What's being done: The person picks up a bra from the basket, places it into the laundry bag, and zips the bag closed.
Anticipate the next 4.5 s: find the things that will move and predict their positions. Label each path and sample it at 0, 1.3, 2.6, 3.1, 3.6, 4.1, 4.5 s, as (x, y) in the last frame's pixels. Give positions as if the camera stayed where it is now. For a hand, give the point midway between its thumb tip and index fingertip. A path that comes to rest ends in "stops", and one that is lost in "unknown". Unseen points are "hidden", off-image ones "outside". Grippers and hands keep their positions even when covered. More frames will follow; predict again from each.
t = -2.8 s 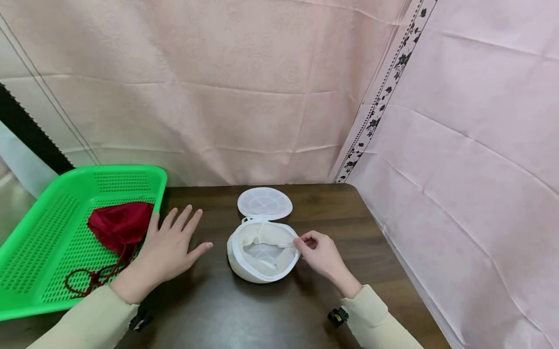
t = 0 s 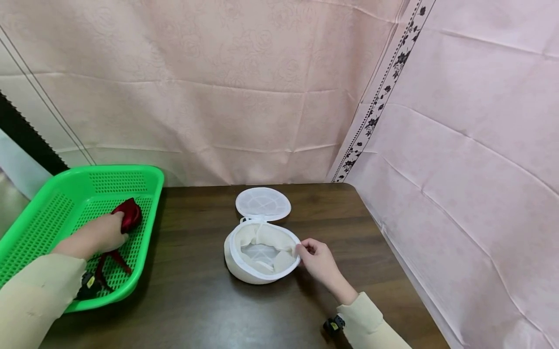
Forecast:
red bra: (128, 216) (145, 194) (224, 212) (253, 224) (261, 245) (263, 254) (262, 258)
left hand: (123, 225) (140, 201) (214, 216) (240, 232) (251, 252) (250, 268) (247, 270)

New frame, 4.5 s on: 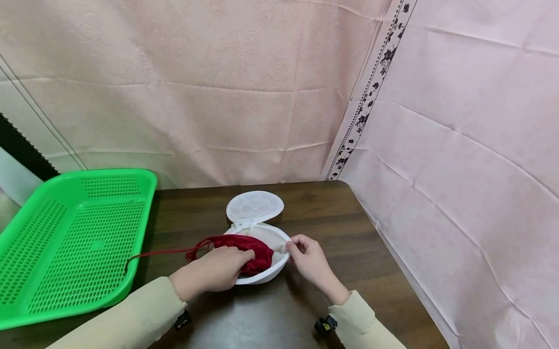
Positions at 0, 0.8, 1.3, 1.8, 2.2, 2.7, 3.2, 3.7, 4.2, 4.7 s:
red bra: (253, 251) (248, 254) (243, 253) (243, 254) (243, 254) (243, 254) (244, 254) (243, 251) (250, 264) (252, 268)
left hand: (242, 268) (237, 258) (214, 251) (202, 250) (200, 252) (189, 246) (200, 226) (231, 210) (267, 225) (260, 253)

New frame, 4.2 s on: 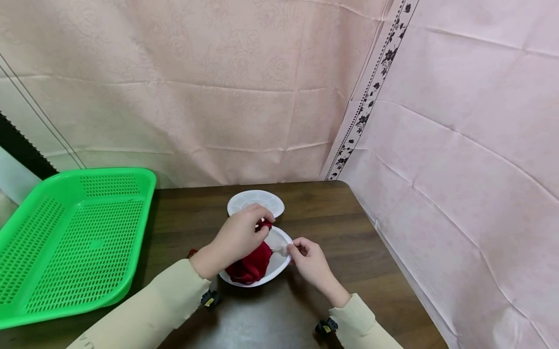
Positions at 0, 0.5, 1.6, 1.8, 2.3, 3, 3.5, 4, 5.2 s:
left hand: (267, 225) (260, 253) (235, 246) (239, 249) (239, 254) (215, 231) (202, 247) (196, 259) (192, 263)

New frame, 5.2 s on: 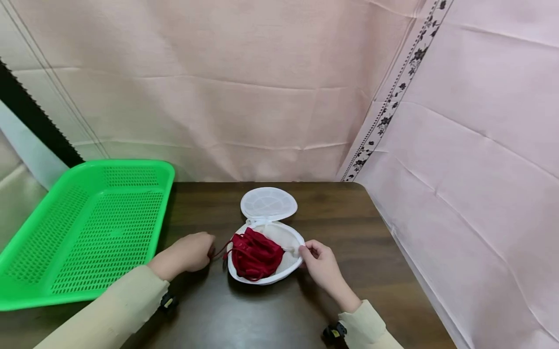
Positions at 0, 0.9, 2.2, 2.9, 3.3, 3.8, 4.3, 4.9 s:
left hand: (206, 257) (226, 224) (255, 237) (246, 207) (245, 208) (244, 212) (244, 210) (243, 203)

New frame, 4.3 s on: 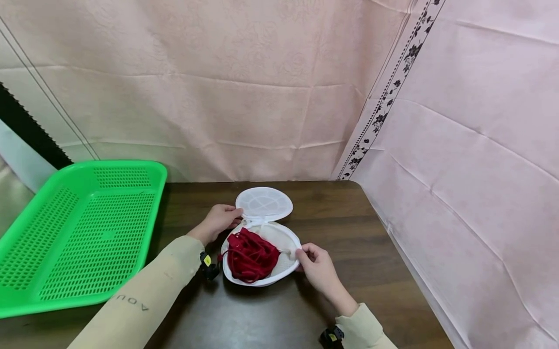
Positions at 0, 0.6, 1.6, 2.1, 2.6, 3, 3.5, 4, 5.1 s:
red bra: (252, 256) (252, 256) (253, 258) (254, 263) (260, 265) (253, 262) stops
left hand: (238, 211) (238, 203) (236, 236) (247, 249) (257, 261) (243, 241) (221, 258) (221, 254) (230, 235)

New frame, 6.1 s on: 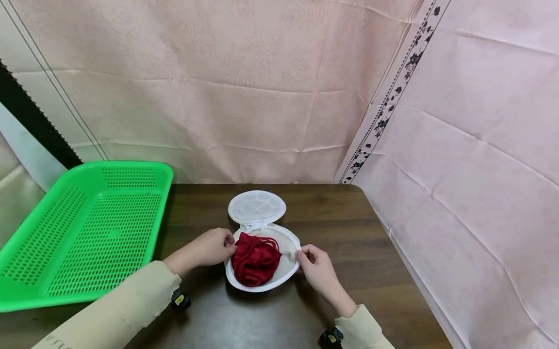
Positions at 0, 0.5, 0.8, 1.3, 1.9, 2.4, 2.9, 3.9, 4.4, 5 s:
white mesh laundry bag with lid: (263, 257) (264, 260) (264, 254) (260, 246) (262, 250) stops
left hand: (232, 247) (241, 244) (240, 231) (221, 212) (226, 224) (230, 213) (232, 205) (236, 207) (236, 198) (241, 194)
right hand: (293, 255) (290, 254) (294, 251) (309, 239) (305, 239) (305, 241) (305, 242) stops

